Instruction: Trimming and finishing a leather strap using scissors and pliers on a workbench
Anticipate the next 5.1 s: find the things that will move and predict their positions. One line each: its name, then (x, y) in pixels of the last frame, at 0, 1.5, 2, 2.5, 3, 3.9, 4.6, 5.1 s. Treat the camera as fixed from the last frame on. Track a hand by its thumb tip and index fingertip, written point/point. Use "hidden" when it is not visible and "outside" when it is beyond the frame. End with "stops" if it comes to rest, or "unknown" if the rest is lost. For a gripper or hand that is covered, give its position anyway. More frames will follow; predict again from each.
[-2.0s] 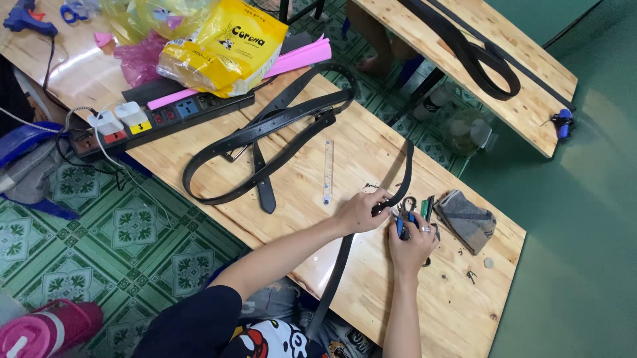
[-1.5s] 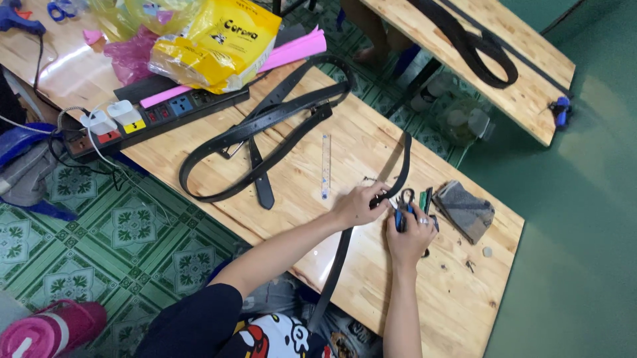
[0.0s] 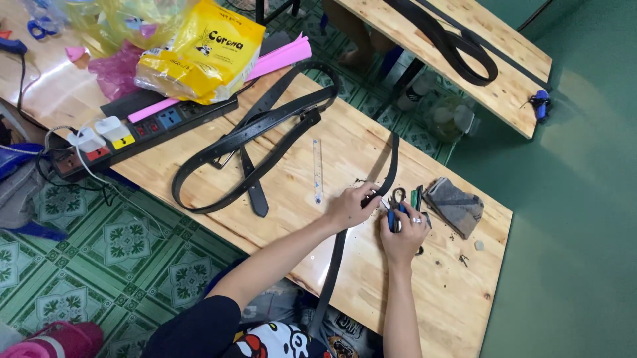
long black leather strap: (367, 201) (366, 200) (367, 198) (369, 197) (368, 198) (380, 224) (368, 207) (391, 231)
left hand: (378, 199)/(378, 192) (378, 197)/(373, 197) (382, 200)/(377, 201) (382, 202)/(380, 206) (388, 197)/(385, 198) (393, 220)/(402, 212) (380, 206)/(400, 216) (393, 226)/(431, 248)
right hand: (387, 213)/(393, 213) (388, 213)/(395, 213) (393, 213)/(397, 212) (434, 215)/(432, 212) (417, 209)/(422, 209) (376, 227)/(381, 195) (426, 241)/(424, 230) (312, 319)/(308, 313)

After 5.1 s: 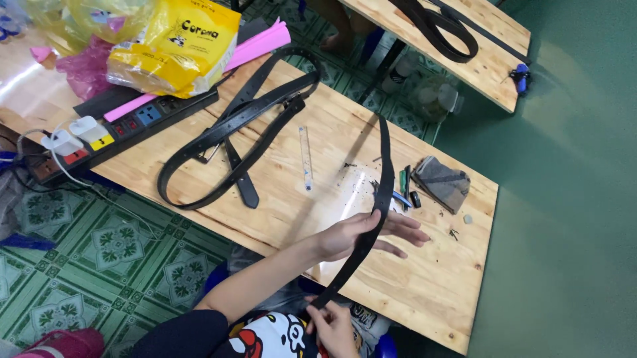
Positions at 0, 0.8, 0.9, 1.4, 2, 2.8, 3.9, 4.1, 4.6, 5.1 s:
long black leather strap: (380, 214) (355, 216) (357, 214) (358, 199) (355, 177) (353, 178) (350, 175) (351, 177) (353, 180) (347, 175)
left hand: (381, 208)/(419, 228) (356, 245)/(373, 245) (358, 236)/(368, 221) (361, 204)/(364, 190) (362, 173)/(367, 160) (360, 170)/(367, 156) (361, 170)/(363, 160) (364, 171)/(366, 160) (373, 181)/(366, 161) (361, 172)/(355, 154)
right hand: (309, 306)/(305, 300) (335, 273)/(332, 275) (338, 262)/(335, 261) (345, 239)/(340, 234) (393, 193)/(396, 190) (374, 200)/(377, 197) (395, 193)/(400, 192) (393, 193)/(396, 193) (379, 195)/(383, 192) (384, 199)/(389, 195)

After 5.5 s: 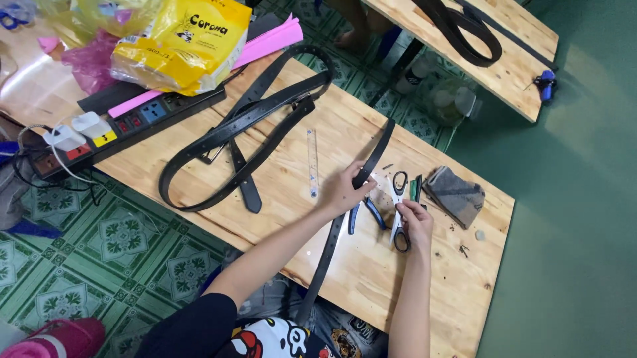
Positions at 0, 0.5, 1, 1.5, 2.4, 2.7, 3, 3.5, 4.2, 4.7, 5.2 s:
left hand: (368, 185)/(366, 169) (371, 189)/(372, 170) (376, 190)/(372, 169) (373, 184)/(371, 168) (372, 186)/(369, 170) (368, 187)/(368, 172) (372, 190)/(369, 167) (375, 194)/(373, 171) (374, 186)/(370, 173) (381, 201)/(371, 175) (380, 203)/(372, 175)

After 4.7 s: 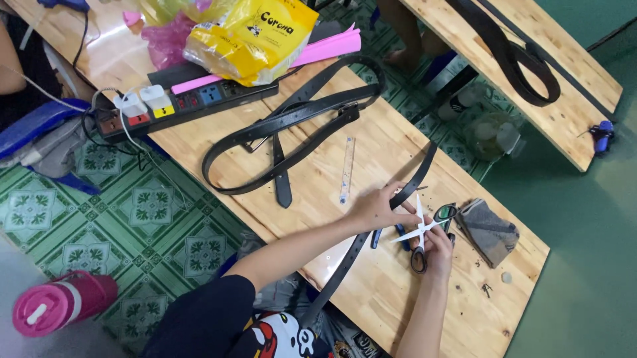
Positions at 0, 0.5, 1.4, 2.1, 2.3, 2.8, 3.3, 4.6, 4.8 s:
black-handled scissors: (422, 230) (416, 227) (430, 236) (441, 226) (443, 225) (445, 232) (432, 229) (435, 236) (440, 230)
left hand: (413, 220)/(406, 192) (411, 221)/(407, 192) (408, 209)/(407, 188) (406, 193)/(413, 186) (409, 191)/(419, 189) (408, 180)/(414, 187) (411, 192)/(415, 194) (411, 207)/(414, 203) (411, 203)/(415, 200)
right hand: (426, 232)/(424, 217) (422, 231)/(421, 218) (437, 238)/(435, 225) (444, 230)/(446, 222) (444, 231)/(444, 221) (441, 231)/(441, 224) (441, 233)/(432, 229) (429, 259)/(449, 243) (446, 247)/(443, 243)

